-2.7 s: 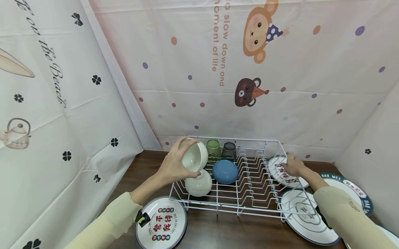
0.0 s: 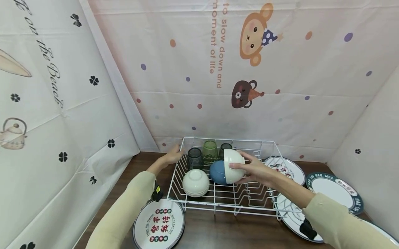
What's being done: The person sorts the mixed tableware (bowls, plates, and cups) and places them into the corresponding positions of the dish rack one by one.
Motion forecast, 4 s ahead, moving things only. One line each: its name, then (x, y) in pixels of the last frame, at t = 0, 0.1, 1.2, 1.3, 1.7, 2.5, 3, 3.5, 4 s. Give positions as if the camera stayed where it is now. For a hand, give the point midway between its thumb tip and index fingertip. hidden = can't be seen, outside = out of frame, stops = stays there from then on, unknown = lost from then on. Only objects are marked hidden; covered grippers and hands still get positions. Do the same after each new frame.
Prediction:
white ceramic bowl: (234, 166) (233, 168) (225, 183) (224, 184) (222, 190) (222, 195) stops
left hand: (184, 147) (184, 150) (181, 154) stops
right hand: (233, 159) (233, 161) (222, 182) (221, 185) (218, 193) (219, 197) stops

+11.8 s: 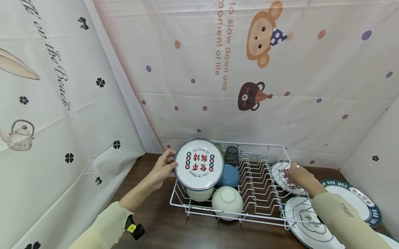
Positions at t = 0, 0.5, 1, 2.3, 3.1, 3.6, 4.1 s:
white plate with red characters: (199, 164) (204, 164) (213, 164) (250, 142) (262, 139) (259, 145) (257, 151)
left hand: (179, 160) (183, 160) (192, 159) (184, 151) (186, 161) stops

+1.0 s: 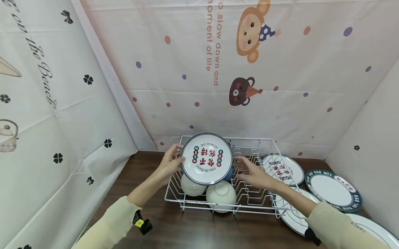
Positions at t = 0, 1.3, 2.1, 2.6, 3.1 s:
white plate with red characters: (206, 158) (242, 136) (253, 133) (251, 139) (248, 145)
left hand: (186, 154) (177, 148) (179, 157) stops
right hand: (237, 166) (264, 135) (273, 125) (264, 128) (258, 133)

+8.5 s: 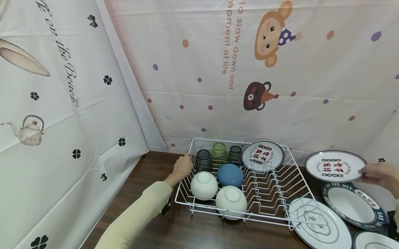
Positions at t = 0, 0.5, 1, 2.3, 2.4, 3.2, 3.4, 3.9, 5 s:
white plate with red characters: hidden hidden (302, 142) (264, 160) (265, 160) (247, 155) (246, 152) (247, 151) (253, 140)
left hand: (191, 159) (190, 160) (190, 160) (190, 159) (191, 157) (224, 150) (225, 148) (226, 144) (237, 132)

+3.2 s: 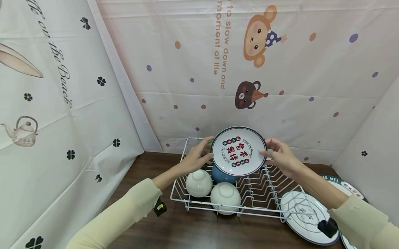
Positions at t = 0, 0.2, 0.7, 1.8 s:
white plate with red characters: (239, 151) (238, 149) (239, 148) (245, 137)
left hand: (217, 147) (218, 146) (219, 142) (229, 130)
right hand: (261, 151) (260, 148) (266, 146) (296, 181)

